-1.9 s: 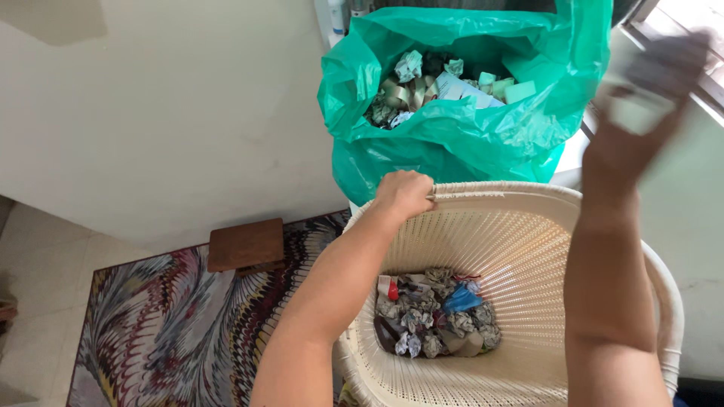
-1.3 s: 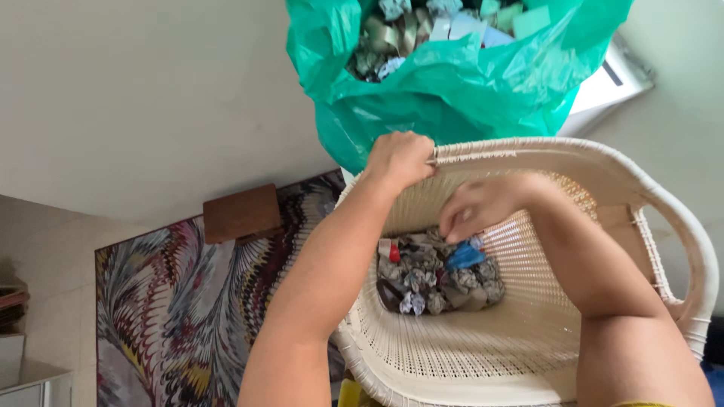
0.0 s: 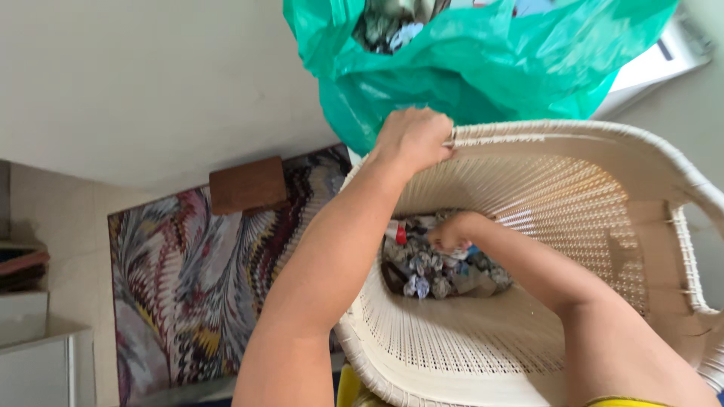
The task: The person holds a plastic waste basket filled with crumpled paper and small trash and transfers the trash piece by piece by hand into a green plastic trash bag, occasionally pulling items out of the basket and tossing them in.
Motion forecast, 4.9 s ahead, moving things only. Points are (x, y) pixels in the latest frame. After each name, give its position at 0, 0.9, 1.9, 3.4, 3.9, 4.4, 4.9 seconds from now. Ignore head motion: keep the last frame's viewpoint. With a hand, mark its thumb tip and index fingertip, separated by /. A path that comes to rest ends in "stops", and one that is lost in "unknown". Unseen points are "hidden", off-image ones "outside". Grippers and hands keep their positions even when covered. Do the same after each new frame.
cream plastic waste basket: (526, 271) (526, 249) (530, 261) (522, 262) (529, 274) (508, 270) (509, 274)
crumpled newspaper ball: (450, 243) outside outside stops
crumpled newspaper ball: (496, 262) (496, 262) (496, 262) (501, 275) (485, 257) (564, 161) (522, 132)
left hand: (449, 153)/(440, 140) (449, 145)/(437, 130) (455, 155)/(442, 139) (458, 159)/(447, 146) (460, 159)/(448, 145) (453, 158)/(437, 142) (440, 157)/(423, 141)
right hand: (449, 255)/(441, 254) outside (446, 245)/(449, 234) (498, 286)/(494, 272) (474, 266)/(475, 251) (573, 201)/(533, 133) (520, 173)/(499, 100)

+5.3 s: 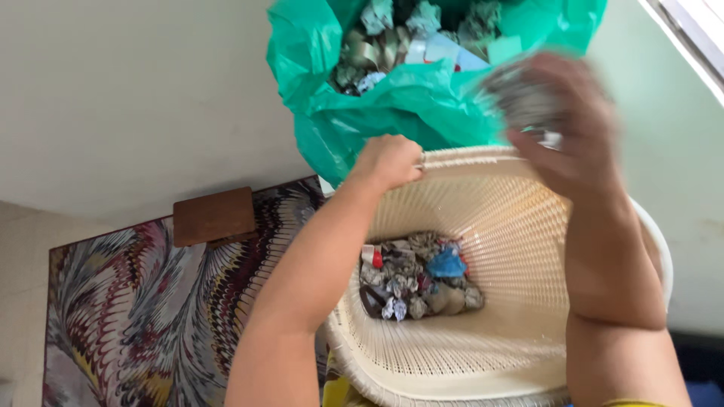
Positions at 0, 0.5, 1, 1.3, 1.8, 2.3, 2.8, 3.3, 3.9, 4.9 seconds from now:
crumpled newspaper ball: (526, 102) hidden hidden hidden hidden hidden (392, 46) stops
crumpled newspaper ball: (472, 296) (472, 296) (472, 296) (472, 296) (472, 296) (460, 294) (418, 248) (691, 142) outside outside
left hand: (418, 174)/(409, 164) (414, 171)/(405, 161) (411, 182)/(399, 171) (401, 183)/(387, 171) (409, 183)/(396, 171) (420, 181)/(413, 169) (415, 177)/(407, 165) (403, 175)/(393, 163) (407, 175)/(393, 163) (420, 183)/(410, 172)
right hand: (520, 131)/(538, 82) (489, 113)/(509, 61) (417, 281)/(420, 269) (451, 256)/(454, 242) (449, 289)/(458, 280) (468, 330)/(472, 318) (433, 273)/(423, 259) (597, 180)/(652, 132) (471, 108)/(481, 90) (448, 326)/(452, 318)

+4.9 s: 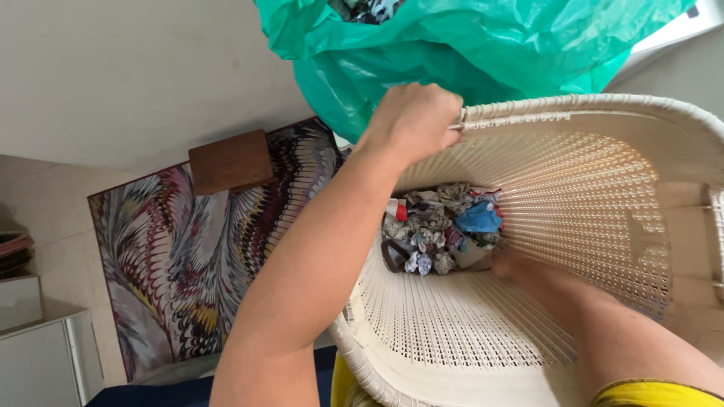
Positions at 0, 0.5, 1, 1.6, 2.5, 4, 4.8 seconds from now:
cream plastic waste basket: (526, 251) (536, 254) (532, 242) (530, 243) (513, 250) (538, 236) (534, 219)
beige paper piece: (475, 258) (450, 246) (526, 128) outside stops
blue plastic wrapper: (478, 218) (478, 218) (478, 218) (478, 218) (471, 221) (506, 241) outside
left hand: (461, 136)/(448, 121) (457, 132)/(446, 115) (437, 114)/(434, 106) (448, 123)/(427, 107) (453, 139)/(440, 123) (457, 124)/(443, 107) (443, 116)/(424, 99)
right hand: (480, 279)/(484, 270) (468, 242)/(470, 238) (624, 120)/(591, 132) outside (467, 224)/(469, 215) (572, 196)/(560, 172) outside

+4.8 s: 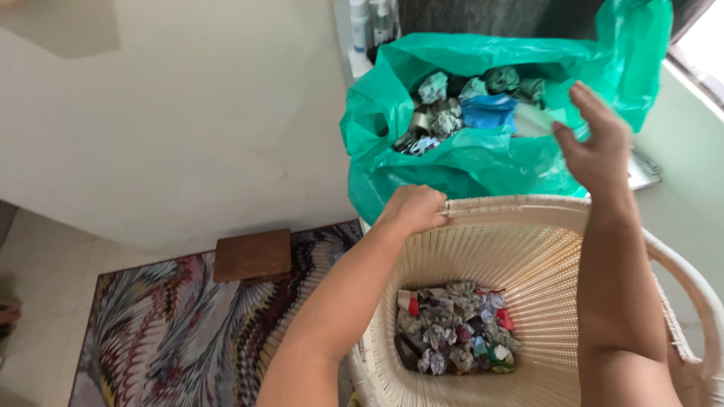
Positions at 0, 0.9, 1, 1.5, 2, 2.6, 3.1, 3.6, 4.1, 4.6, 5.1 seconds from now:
cream plastic waste basket: (526, 311) (507, 325) (502, 320) (501, 322) (506, 324) (519, 319) (525, 311) (515, 332) (494, 319) (500, 322) (510, 322)
crumpled gray paper ball: hidden hidden hidden (461, 355) (437, 331) (583, 217) (517, 123) stops
crumpled newspaper wad: (462, 294) (462, 294) (462, 294) (462, 294) (462, 294) (462, 294) (462, 294) (456, 298) (451, 302) (459, 328) (432, 324)
left hand: (449, 225)/(435, 213) (456, 237)/(449, 228) (455, 237)/(447, 228) (455, 239)/(448, 229) (455, 237)/(447, 226) (449, 230)/(440, 218) (450, 227)/(436, 215) (448, 235)/(438, 223) (444, 241)/(433, 230) (445, 242)/(434, 231) (445, 236)/(430, 224)
right hand: (554, 124)/(571, 90) (423, 334)/(422, 304) (436, 351)/(430, 314) (461, 354)/(452, 342) (448, 331)/(426, 331) (556, 235)/(584, 193) (557, 139)/(585, 110) (452, 296)/(455, 293) (438, 314)/(434, 289) (457, 329)/(448, 316) (437, 328)/(418, 320)

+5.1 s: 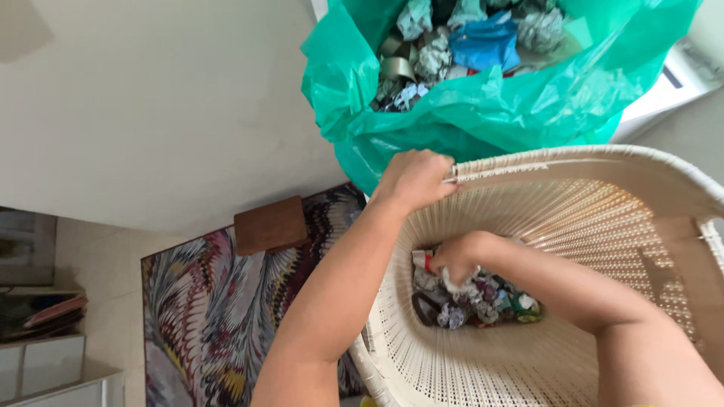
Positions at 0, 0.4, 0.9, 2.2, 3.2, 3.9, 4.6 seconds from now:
cream plastic waste basket: (543, 283) (548, 273) (554, 259) (521, 287) (549, 273) (546, 246) (548, 241)
green plastic trash bag: (489, 79) (489, 79) (489, 79) (489, 79) (489, 79) (489, 79) (483, 41)
crumpled newspaper wad: (457, 278) (489, 230) outside hidden (447, 54) stops
crumpled gray-purple paper wad: hidden hidden hidden (471, 299) (444, 277) outside outside
left hand: (460, 191)/(441, 178) (462, 186)/(445, 173) (461, 175)/(447, 163) (463, 194)/(449, 182) (461, 184)/(447, 171) (459, 174)/(447, 161) (461, 172)/(441, 157)
right hand: (462, 285)/(441, 277) (515, 271)/(498, 224) (521, 58)/outside (481, 330)/(459, 299) (463, 280)/(424, 269) (690, 3)/outside (487, 119)/(491, 91)

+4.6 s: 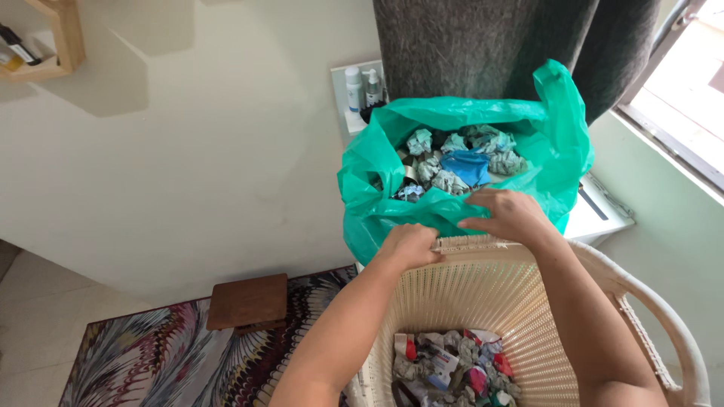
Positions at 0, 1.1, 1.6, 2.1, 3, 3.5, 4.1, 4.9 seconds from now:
cream plastic waste basket: (515, 330) (521, 354) (512, 370) (493, 359) (521, 365) (520, 349) (515, 334) (511, 370)
pink and orange wrapper: (477, 380) (477, 380) (477, 380) outside (431, 362) (527, 248) hidden hidden
left hand: (444, 262)/(427, 249) (440, 261)/(430, 249) (442, 273)/(433, 259) (444, 278)/(436, 265) (445, 270)/(432, 258) (442, 264)/(430, 253) (444, 263)/(427, 250) (446, 275)/(435, 260)
right hand: (464, 221)/(468, 203) (493, 261)/(490, 260) (444, 380)/(448, 372) outside/(475, 400) (445, 371)/(420, 359) (524, 260)/(535, 235) (569, 167)/(604, 136) (436, 365)/(437, 357)

